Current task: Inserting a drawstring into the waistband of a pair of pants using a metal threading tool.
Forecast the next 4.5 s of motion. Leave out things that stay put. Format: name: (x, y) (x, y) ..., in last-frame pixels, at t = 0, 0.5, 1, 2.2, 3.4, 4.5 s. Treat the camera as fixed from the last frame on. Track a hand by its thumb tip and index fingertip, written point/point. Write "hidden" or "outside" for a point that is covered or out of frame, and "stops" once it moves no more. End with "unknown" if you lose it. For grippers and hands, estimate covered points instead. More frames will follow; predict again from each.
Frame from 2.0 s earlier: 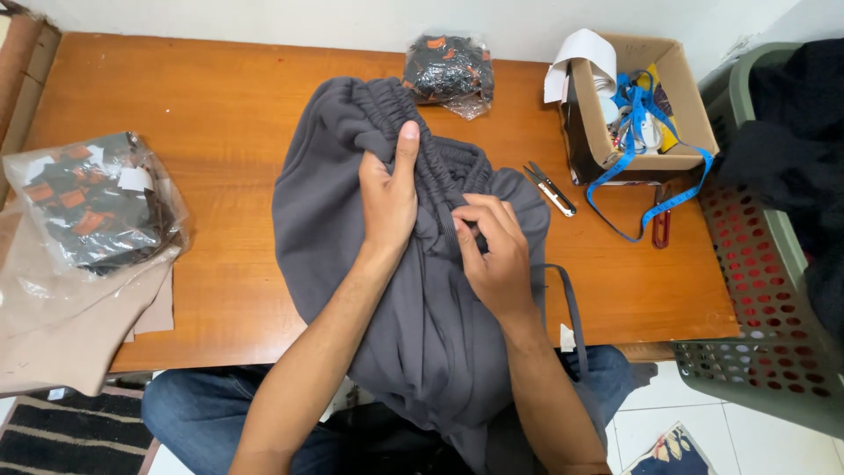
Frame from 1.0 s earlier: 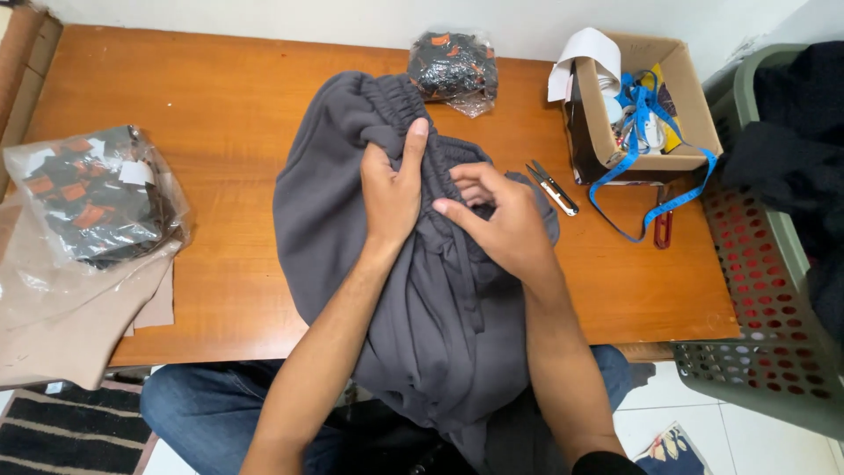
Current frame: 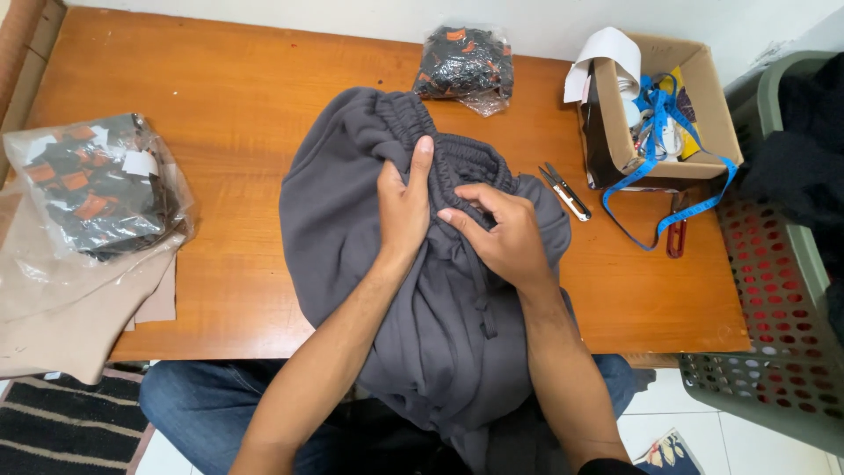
dark gray sweatpants: (414, 261) (417, 263) (427, 266) (408, 195) (399, 259) (400, 264)
dark gray drawstring: (568, 309) (575, 316) (582, 323) (543, 272) hidden hidden
left hand: (427, 140)/(427, 132) (428, 137)/(431, 138) (446, 165)/(433, 146) outside/(351, 16) (448, 239)/(436, 208) (444, 242)/(426, 214)
right hand: (444, 210)/(455, 191) (472, 228)/(480, 210) (468, 242)/(475, 219) (535, 107)/(519, 119) (444, 325)/(450, 291) (437, 320)/(446, 287)

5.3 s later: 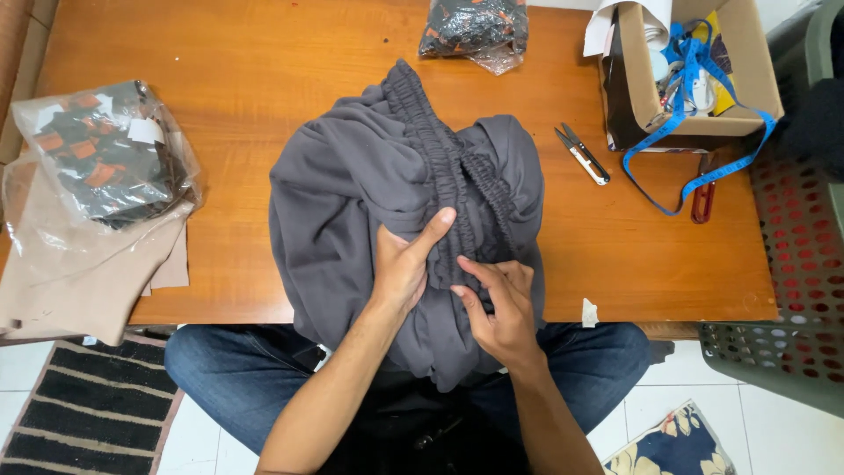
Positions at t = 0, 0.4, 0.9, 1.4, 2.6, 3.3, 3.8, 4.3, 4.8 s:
dark gray sweatpants: (402, 227) (404, 232) (402, 233) (402, 229) (403, 226) (410, 235) (408, 246) (417, 244) (418, 207)
left hand: (450, 204)/(433, 173) (431, 191)/(424, 169) (443, 209)/(424, 177) (439, 208)/(417, 179) (458, 223)/(431, 177) (387, 182)/(350, 173) (392, 222)/(421, 189) (383, 182)/(422, 129) unknown
right hand: (457, 284)/(462, 256) (461, 290)/(460, 264) (467, 288)/(471, 265) (467, 286)/(465, 272) (468, 287)/(465, 271) (482, 249)/(493, 234) (488, 288)/(488, 264) (523, 253)/(524, 243) (521, 252)/(538, 255)

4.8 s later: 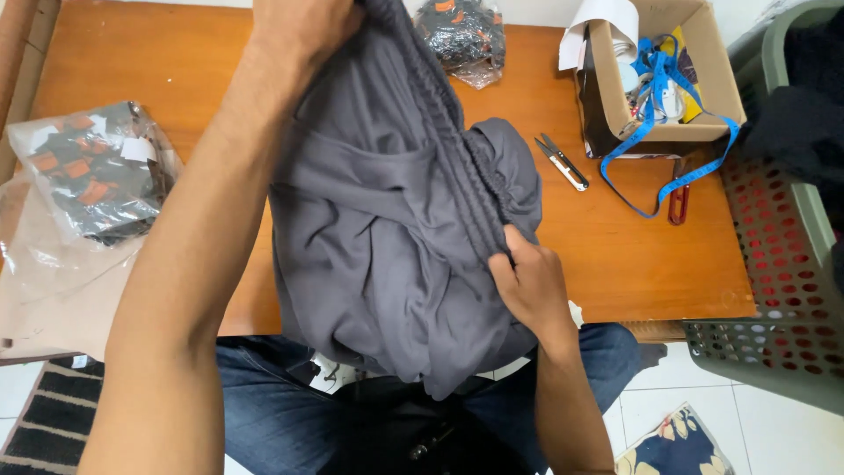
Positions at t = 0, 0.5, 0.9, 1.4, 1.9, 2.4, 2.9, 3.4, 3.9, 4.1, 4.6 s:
dark gray sweatpants: (402, 218) (406, 228) (408, 246) (412, 246) (411, 244) (409, 244) stops
right hand: (503, 257)/(520, 259) (486, 231)/(495, 248) (489, 271)/(478, 264) (453, 304)/(463, 299) (467, 298)/(477, 318) (473, 309)/(477, 269) (472, 302)/(478, 274) (470, 295)/(473, 270) (462, 294)/(468, 273) (461, 296)/(465, 279) (468, 278)/(461, 270)

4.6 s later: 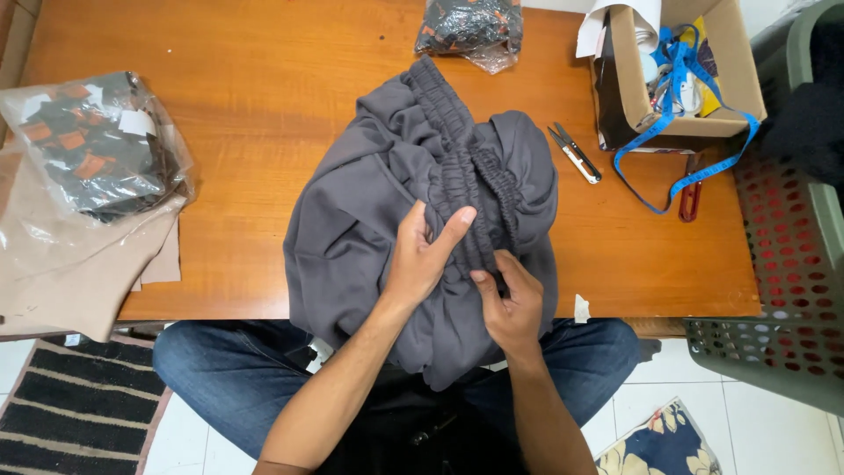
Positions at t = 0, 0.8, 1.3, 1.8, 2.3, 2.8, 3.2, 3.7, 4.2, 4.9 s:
left hand: (462, 216)/(459, 197) (465, 192)/(462, 185) (471, 189)/(471, 173) (379, 90)/(372, 80) (463, 73)/(449, 30) (446, 169)/(450, 169) (456, 186)/(452, 168) (463, 193)/(456, 167) (448, 182)/(462, 174) (471, 207)/(462, 194)
right hand: (481, 267)/(475, 258) (469, 277)/(472, 267) (481, 251)/(483, 239) (497, 261)/(499, 271) (489, 254)/(509, 211) (458, 261)/(482, 221) (466, 268)/(481, 241) (462, 279)/(480, 245) (468, 292)/(475, 268) (469, 296)/(483, 272)

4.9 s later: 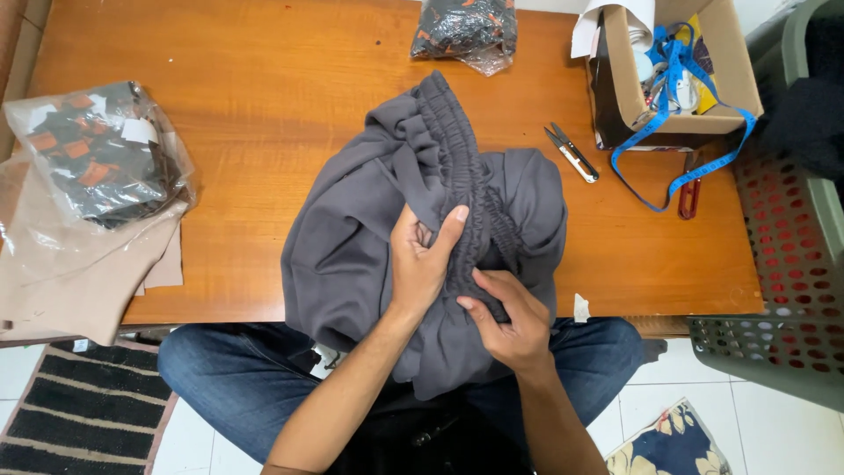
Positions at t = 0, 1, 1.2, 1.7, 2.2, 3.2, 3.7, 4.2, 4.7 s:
left hand: (463, 208)/(453, 194) (460, 215)/(455, 212) (458, 220)/(465, 203) (454, 211)/(448, 218) (466, 221)/(462, 219) (463, 206)/(461, 187) (432, 182)/(443, 175) (438, 168)/(427, 164) (450, 187)/(446, 167)
right hand: (463, 295)/(476, 272) (472, 302)/(470, 281) (484, 297)/(483, 282) (475, 303)/(475, 281) (478, 289)/(477, 263) (480, 282)/(478, 257) (493, 287)/(510, 240) (485, 283)/(490, 250) (480, 281)/(487, 248)

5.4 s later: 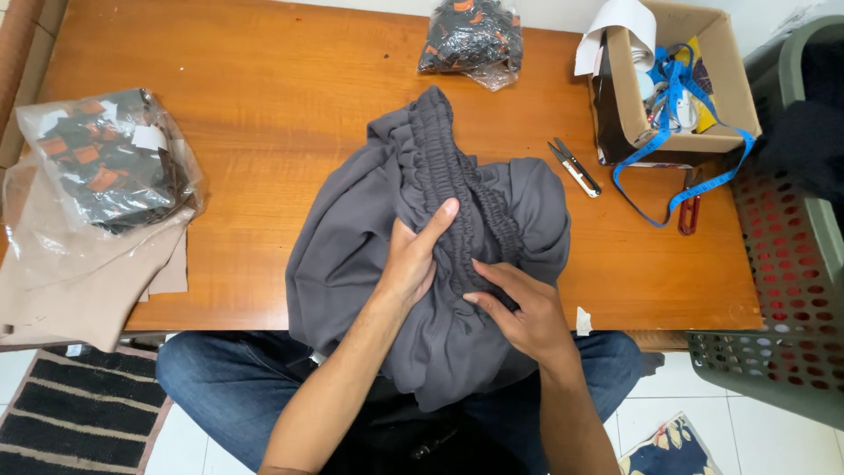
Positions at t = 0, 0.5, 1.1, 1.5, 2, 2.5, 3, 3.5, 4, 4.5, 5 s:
dark gray sweatpants: (425, 255) (422, 255) (427, 240) (428, 191) (420, 156) (424, 242) (427, 253) stops
left hand: (454, 200)/(452, 175) (440, 196)/(440, 170) (320, 52)/(324, 54) outside outside (431, 149)/(396, 120) (460, 229)/(442, 201) (456, 223)/(448, 198) (456, 224)/(448, 199) (453, 213)/(436, 190) (450, 217)/(440, 196)
right hand: (473, 294)/(475, 262) (468, 264)/(470, 245) (509, 266)/(513, 277) (518, 179)/(539, 191) (599, 103)/(667, 124) (552, 266)/(551, 236) (459, 301)/(480, 254) (462, 310)/(468, 276) (464, 293)/(471, 268) (457, 305)/(464, 280) (455, 292)/(461, 267)

